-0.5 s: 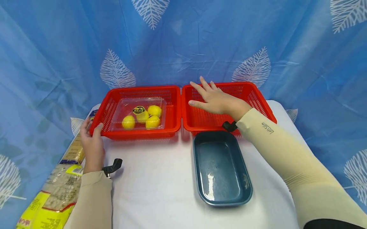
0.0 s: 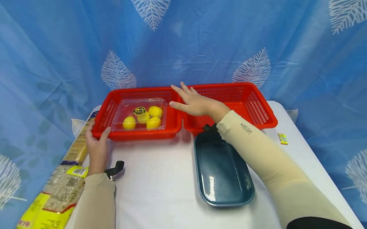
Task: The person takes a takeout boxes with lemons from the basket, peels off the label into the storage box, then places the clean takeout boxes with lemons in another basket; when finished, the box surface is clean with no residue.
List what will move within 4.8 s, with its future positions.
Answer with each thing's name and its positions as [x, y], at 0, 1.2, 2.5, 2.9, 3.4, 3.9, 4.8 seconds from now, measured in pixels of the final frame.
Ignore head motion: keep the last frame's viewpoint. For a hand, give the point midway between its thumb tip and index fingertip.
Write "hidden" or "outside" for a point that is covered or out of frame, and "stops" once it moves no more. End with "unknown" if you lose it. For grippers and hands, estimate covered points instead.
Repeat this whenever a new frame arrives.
clear plastic box of lemons: [140, 115] [140, 115] [139, 115] [139, 115] [136, 115] [135, 115] [139, 108]
round black and gold label sticker: [140, 111] [140, 111] [139, 111] [138, 111] [136, 112] [134, 111] [139, 101]
right hand: [172, 95] [150, 104] [154, 109] [153, 111] [153, 111] [151, 108] [159, 101]

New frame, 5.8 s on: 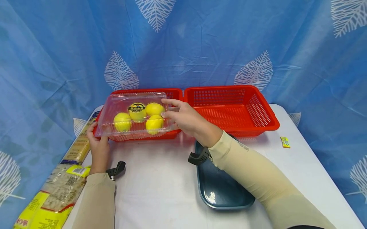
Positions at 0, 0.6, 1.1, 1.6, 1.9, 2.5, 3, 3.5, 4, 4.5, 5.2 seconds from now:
clear plastic box of lemons: [136, 116] [137, 123] [140, 135] [144, 147] [147, 158] [151, 163] [154, 169] stops
round black and gold label sticker: [136, 107] [138, 116] [140, 126] [144, 138] [145, 149] [151, 157] [152, 164] stops
right hand: [161, 107] [165, 114] [169, 125] [174, 136] [176, 145] [179, 154] [179, 161] [179, 160] [178, 165] stops

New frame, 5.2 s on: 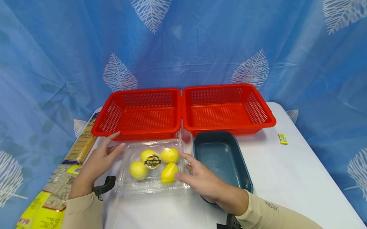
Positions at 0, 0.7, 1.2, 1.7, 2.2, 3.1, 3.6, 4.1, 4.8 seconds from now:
round black and gold label sticker: [153, 162] [152, 162] [152, 161] [155, 156] [154, 156] [156, 156] [156, 156] [156, 158] [160, 160]
left hand: [122, 140] [131, 155] [134, 151] [135, 147] stops
right hand: [176, 164] [176, 164] [175, 165] [177, 159] [164, 152] [156, 152] [155, 154] [156, 154] [164, 156]

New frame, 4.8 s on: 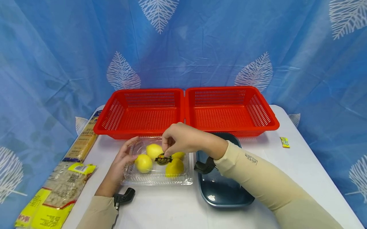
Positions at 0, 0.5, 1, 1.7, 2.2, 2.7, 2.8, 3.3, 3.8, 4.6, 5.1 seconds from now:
round black and gold label sticker: [163, 160] [192, 154] [212, 161] [217, 168] stops
right hand: [167, 156] [195, 151] [215, 157] [218, 160] [217, 151] [223, 142] [224, 141] [242, 131] [259, 126] stops

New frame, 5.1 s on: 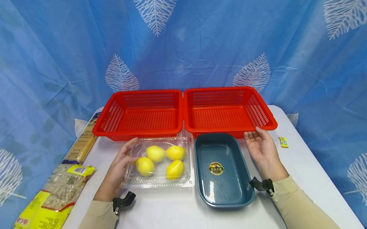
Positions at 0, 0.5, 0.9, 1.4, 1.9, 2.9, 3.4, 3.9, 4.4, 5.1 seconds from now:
clear plastic box of lemons: [159, 162] [156, 161] [150, 164] [145, 159] [151, 145] [187, 109] [206, 101] [217, 99] [221, 106] [221, 109]
left hand: [136, 148] [131, 148] [123, 149] [113, 143] [118, 129] [158, 93] [182, 82] [198, 81] [206, 86] [206, 92]

